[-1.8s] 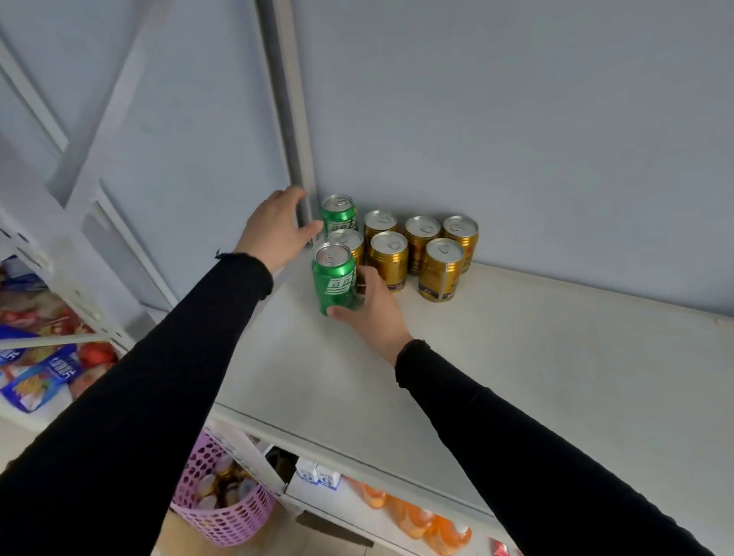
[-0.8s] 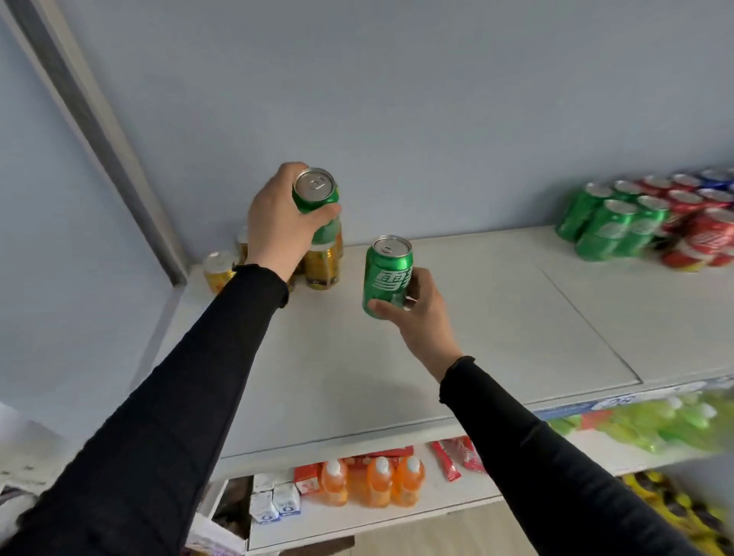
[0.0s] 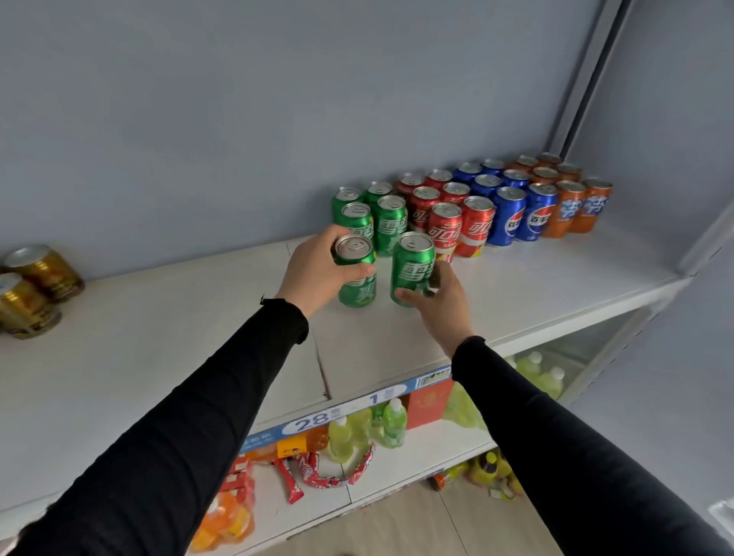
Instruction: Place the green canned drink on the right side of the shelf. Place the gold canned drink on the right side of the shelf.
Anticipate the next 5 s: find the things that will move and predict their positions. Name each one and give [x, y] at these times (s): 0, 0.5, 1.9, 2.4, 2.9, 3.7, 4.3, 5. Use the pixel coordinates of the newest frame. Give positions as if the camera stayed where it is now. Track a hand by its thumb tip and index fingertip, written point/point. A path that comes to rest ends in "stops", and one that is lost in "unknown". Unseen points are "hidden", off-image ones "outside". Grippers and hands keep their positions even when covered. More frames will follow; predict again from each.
green Sprite can: [413, 268] [404, 247] [401, 248] [406, 244] stops
green Sprite can: [356, 271] [368, 253] stops
gold Red Bull can: [23, 307] [23, 307] [23, 307] [23, 307] [23, 307] [9, 306] [103, 278] [313, 230]
gold Red Bull can: outside outside outside outside outside outside [24, 296] [274, 240]
left hand: [376, 271]/[358, 241] [389, 249]/[369, 227] [368, 251]/[354, 220] [187, 374]/[159, 345] outside outside [22, 313]/[19, 268] [277, 247]/[270, 217]
right hand: [396, 294]/[420, 266] [396, 266]/[416, 237] [404, 235]/[391, 214] [246, 344]/[226, 321] [67, 375]/[69, 339] outside/[28, 287] [76, 300]/[113, 274] [294, 242]/[320, 225]

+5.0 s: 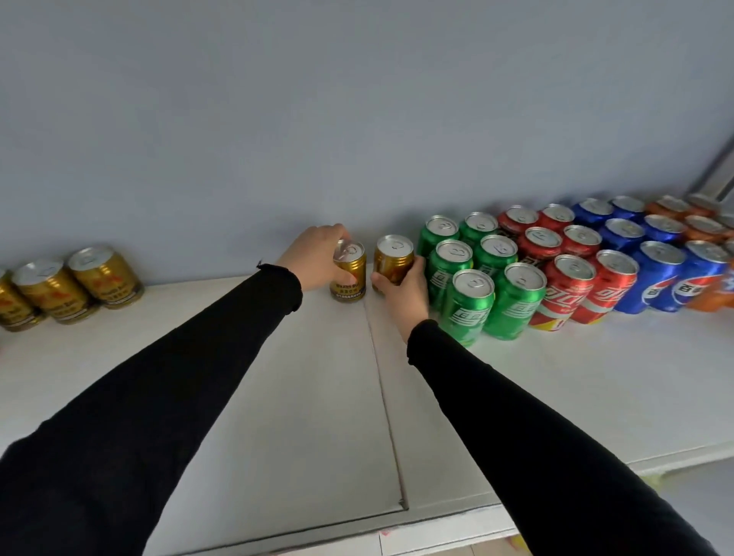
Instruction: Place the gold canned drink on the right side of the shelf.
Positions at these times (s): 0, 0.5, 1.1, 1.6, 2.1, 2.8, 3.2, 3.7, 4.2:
gold Red Bull can: [107, 276] [107, 276] [107, 276] [107, 276] [110, 278] [368, 301] [399, 287] stops
gold Red Bull can: [54, 290] [54, 290] [54, 290] [46, 291] [56, 291] [292, 309] [355, 296] [353, 287] [353, 287]
left hand: [352, 280]/[347, 242] [357, 277]/[352, 239] [203, 311]/[195, 266] [38, 302]/[25, 257] [55, 302]/[43, 261] [293, 324]/[291, 272] [363, 308]/[352, 264] [352, 315]/[343, 259] [67, 386]/[54, 345]
right hand: [371, 276]/[402, 256] [376, 282]/[401, 254] [246, 312]/[250, 271] [85, 308]/[132, 271] [90, 304]/[130, 277] [349, 322]/[380, 298] [382, 310]/[408, 284] [380, 339]/[417, 290] [149, 376]/[150, 332]

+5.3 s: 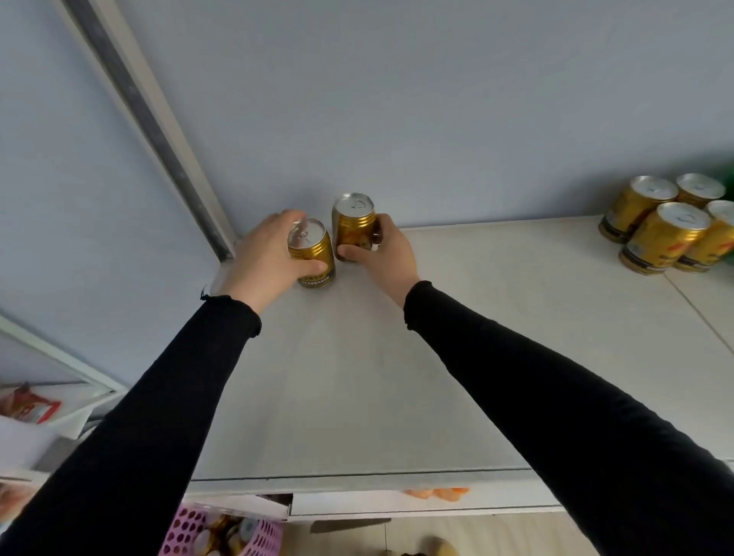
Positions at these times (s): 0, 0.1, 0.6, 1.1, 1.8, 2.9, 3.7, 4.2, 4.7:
gold Red Bull can: [711, 236] [711, 236] [711, 236] [711, 236] [711, 236] [723, 219] outside stops
gold Red Bull can: [663, 237] [663, 237] [663, 237] [663, 237] [663, 237] [677, 223] stops
gold Red Bull can: [354, 226] [400, 227] [725, 272] outside outside outside stops
gold Red Bull can: [311, 252] [348, 248] [642, 273] [706, 275] [723, 273] outside stops
left hand: [327, 266]/[306, 220] [364, 263]/[345, 213] [669, 295]/[649, 234] [733, 293]/[708, 237] outside/[715, 235] [699, 225]/[659, 203] outside/[705, 145] outside outside
right hand: [339, 250]/[362, 227] [384, 251]/[407, 228] [698, 296]/[733, 270] outside outside outside/[724, 206] outside outside outside

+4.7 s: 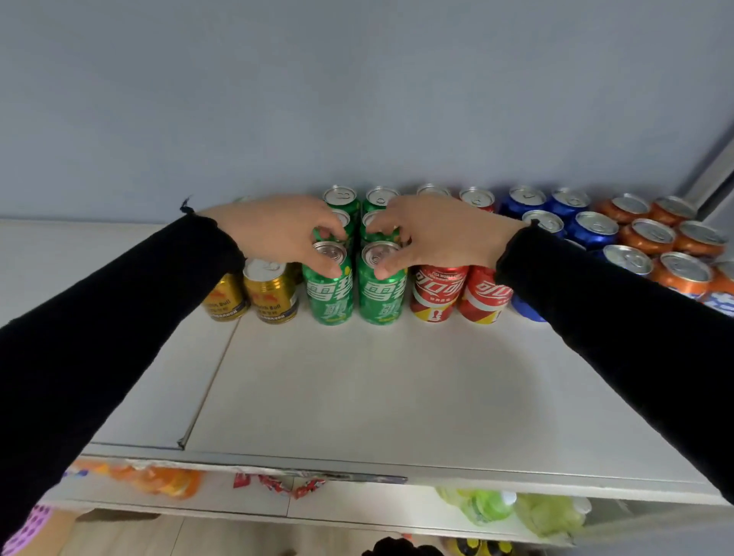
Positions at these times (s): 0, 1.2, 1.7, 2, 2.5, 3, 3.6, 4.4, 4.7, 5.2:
blue Pepsi can: [552, 280] [552, 280] [552, 280] [552, 280] [552, 280] [552, 280] [552, 280] [552, 280] [559, 281] [571, 291]
blue Pepsi can: [625, 261] [625, 261] [625, 261] [625, 261] [625, 261] [625, 261] [625, 261] [625, 261] [619, 287] [621, 293]
left hand: [340, 270]/[345, 242] [346, 203]/[341, 186] [433, 219]/[430, 188] [459, 284]/[446, 263] [473, 283]/[450, 259] [456, 237]/[443, 216] [451, 186]/[439, 164] [483, 186]/[470, 161] [591, 251]/[582, 225] [588, 280]/[587, 254]
right hand: [375, 268]/[379, 244] [378, 202]/[385, 192] [476, 202]/[473, 183] [493, 269]/[484, 248] [495, 275]/[494, 259] [471, 236]/[475, 222] [490, 186]/[487, 174] [517, 186]/[517, 168] [622, 249]/[617, 233] [624, 277]/[617, 259]

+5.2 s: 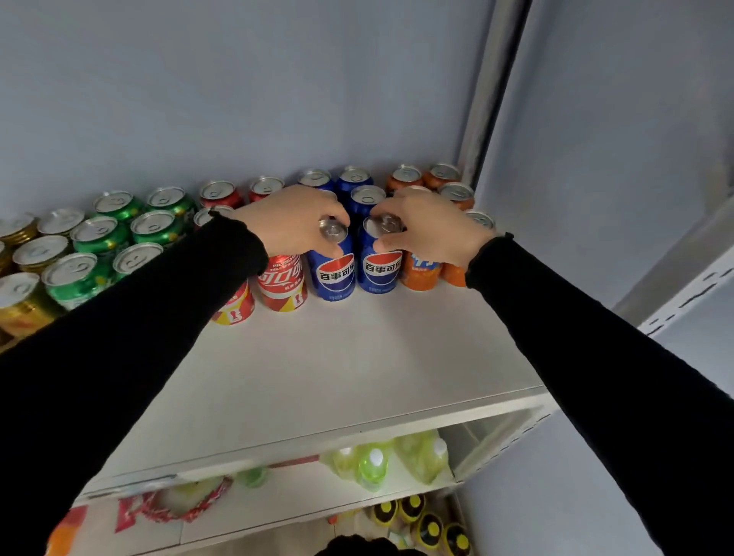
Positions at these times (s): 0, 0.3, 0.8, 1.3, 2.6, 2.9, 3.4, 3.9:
orange Fanta can: [421, 271] [421, 271] [421, 271] [421, 271] [423, 254] stops
orange Fanta can: [456, 273] [456, 273] [456, 273] [456, 273] [467, 250] stops
left hand: [342, 249]/[348, 225] [343, 249]/[353, 215] [333, 208]/[320, 190] [325, 178]/[313, 160] [446, 242]/[429, 228] [432, 188]/[423, 172] [431, 202]/[410, 196] [416, 179]/[404, 177]
right hand: [375, 240]/[377, 226] [372, 233]/[369, 207] [360, 208]/[380, 198] [359, 168]/[375, 163] [463, 231]/[460, 212] [465, 187]/[475, 179] [449, 205]/[459, 193] [434, 172]/[443, 168]

